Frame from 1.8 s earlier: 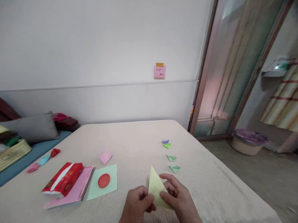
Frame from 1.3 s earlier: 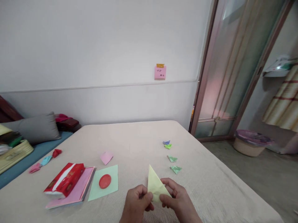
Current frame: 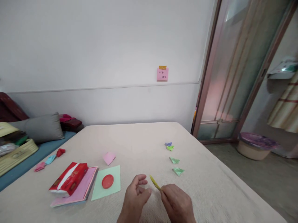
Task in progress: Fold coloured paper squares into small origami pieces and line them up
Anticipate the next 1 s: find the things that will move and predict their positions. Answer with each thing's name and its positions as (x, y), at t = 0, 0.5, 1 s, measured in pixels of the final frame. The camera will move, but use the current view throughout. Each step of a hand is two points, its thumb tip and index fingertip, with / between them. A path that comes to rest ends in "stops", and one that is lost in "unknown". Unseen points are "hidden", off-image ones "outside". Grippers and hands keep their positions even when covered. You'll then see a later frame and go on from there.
pale yellow origami paper: (156, 184) (158, 190) (166, 184)
left hand: (150, 188)/(147, 178) (158, 197)/(157, 199) (145, 178)/(152, 188)
right hand: (163, 190)/(161, 199) (161, 190)/(162, 200) (169, 182)/(170, 190)

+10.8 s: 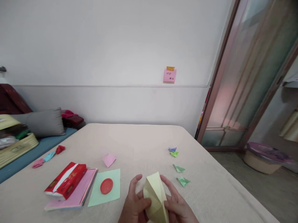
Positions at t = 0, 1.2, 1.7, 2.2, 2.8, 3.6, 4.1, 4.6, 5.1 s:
pale yellow origami paper: (156, 198) (158, 206) (159, 201) (158, 198) (160, 206) (157, 193) (157, 193) (158, 197) (159, 193)
left hand: (153, 198)/(142, 177) (153, 207)/(157, 201) (153, 198)/(151, 190) (155, 195)/(156, 192) (157, 201)/(157, 205) (151, 192)/(151, 203) (155, 202)/(149, 178) (153, 201)/(150, 194) (151, 201)/(152, 206)
right hand: (164, 201)/(160, 176) (169, 207)/(169, 197) (169, 196)/(169, 190) (162, 192)/(162, 190) (163, 194)/(169, 204) (159, 206)/(156, 196) (165, 196)/(163, 200) (165, 195)/(165, 199) (166, 199)/(165, 191)

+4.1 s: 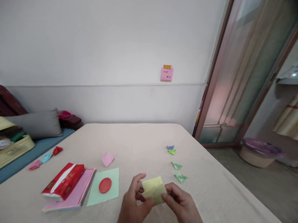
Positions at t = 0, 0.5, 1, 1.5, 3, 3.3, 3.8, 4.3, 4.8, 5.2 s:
pale yellow origami paper: (154, 190) (155, 194) (156, 190) (154, 192) (153, 194) (152, 196) (152, 197) (154, 200) (156, 196) (157, 194)
left hand: (153, 199)/(146, 176) (150, 198)/(147, 191) (149, 198)/(149, 203) (149, 196)/(149, 200) (150, 198)/(151, 201) (149, 198)/(149, 184) (154, 203)/(156, 195) (155, 202)/(156, 203) (152, 198)/(157, 191) (148, 198)/(154, 203)
right hand: (162, 192)/(161, 196) (162, 192)/(162, 195) (163, 195)/(162, 188) (165, 198)/(162, 195) (160, 199)/(156, 204) (161, 199)/(157, 204) (161, 201)/(159, 205) (158, 202)/(161, 205) (161, 195)/(159, 194) (167, 195)/(167, 201)

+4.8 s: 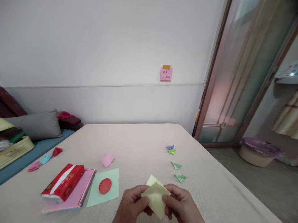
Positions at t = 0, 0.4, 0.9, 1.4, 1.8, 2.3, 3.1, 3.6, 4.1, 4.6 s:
pale yellow origami paper: (156, 196) (157, 194) (155, 193) (153, 192) (150, 194) (152, 195) (157, 196) (150, 188) (160, 210) (158, 206)
left hand: (152, 198)/(157, 191) (148, 198)/(154, 203) (152, 200)/(149, 202) (156, 203)/(154, 190) (158, 199)/(159, 202) (158, 199)/(159, 203) (154, 194)/(155, 201) (143, 186)/(137, 181) (158, 210)/(160, 201) (152, 207)/(156, 204)
right hand: (161, 195)/(159, 194) (166, 194)/(167, 201) (163, 196)/(164, 201) (160, 195)/(166, 195) (156, 195)/(160, 200) (155, 197)/(159, 204) (157, 196)/(156, 200) (159, 217)/(155, 213) (163, 208)/(165, 210) (160, 204)/(160, 206)

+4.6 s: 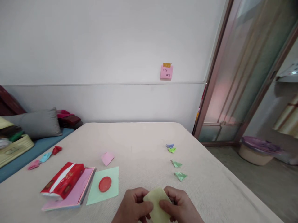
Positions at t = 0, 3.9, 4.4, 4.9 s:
pale yellow origami paper: (157, 204) (148, 209) (157, 212) (156, 210)
left hand: (152, 205)/(156, 203) (159, 208)/(154, 193) (154, 202)/(154, 211) (147, 189)/(146, 208)

